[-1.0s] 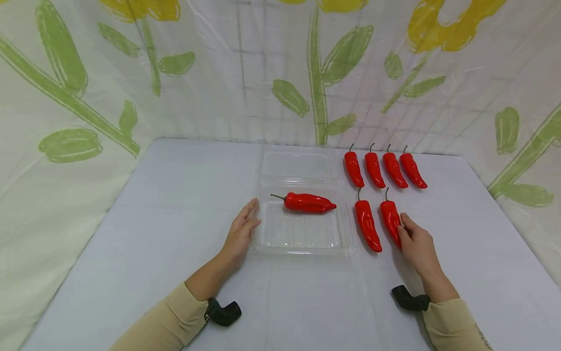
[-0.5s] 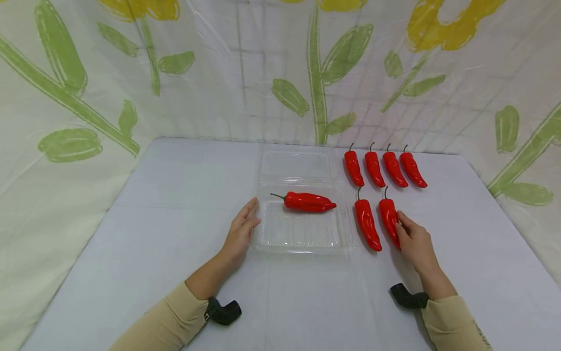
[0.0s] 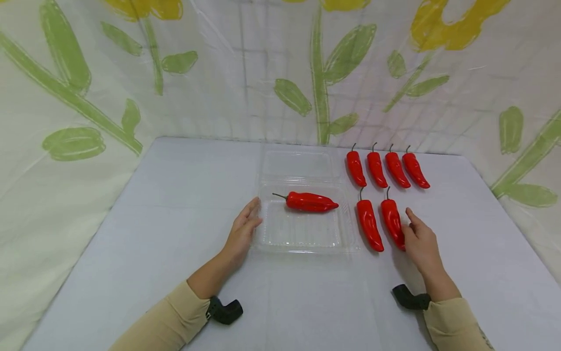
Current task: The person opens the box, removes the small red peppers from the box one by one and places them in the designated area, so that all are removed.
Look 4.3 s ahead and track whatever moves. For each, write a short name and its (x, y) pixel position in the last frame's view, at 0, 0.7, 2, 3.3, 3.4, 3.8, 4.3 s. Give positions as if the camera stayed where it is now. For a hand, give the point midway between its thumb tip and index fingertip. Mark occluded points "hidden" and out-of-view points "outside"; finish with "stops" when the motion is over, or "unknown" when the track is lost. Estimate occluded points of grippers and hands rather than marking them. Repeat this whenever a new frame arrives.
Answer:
right hand: (403, 213) (399, 198) (348, 175) (302, 201) (302, 201) (298, 205) (295, 208)

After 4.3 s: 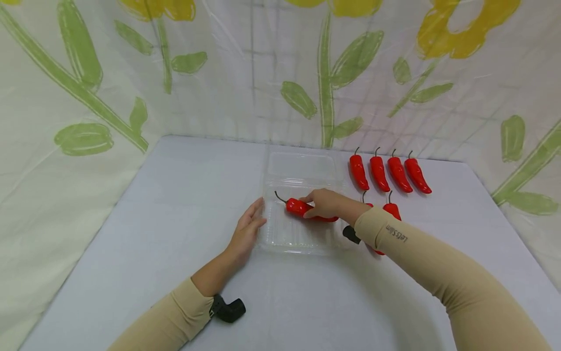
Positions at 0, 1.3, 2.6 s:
red pepper with green stem: (306, 210) (314, 200) (391, 202)
right hand: (299, 209) (307, 197) (390, 194)

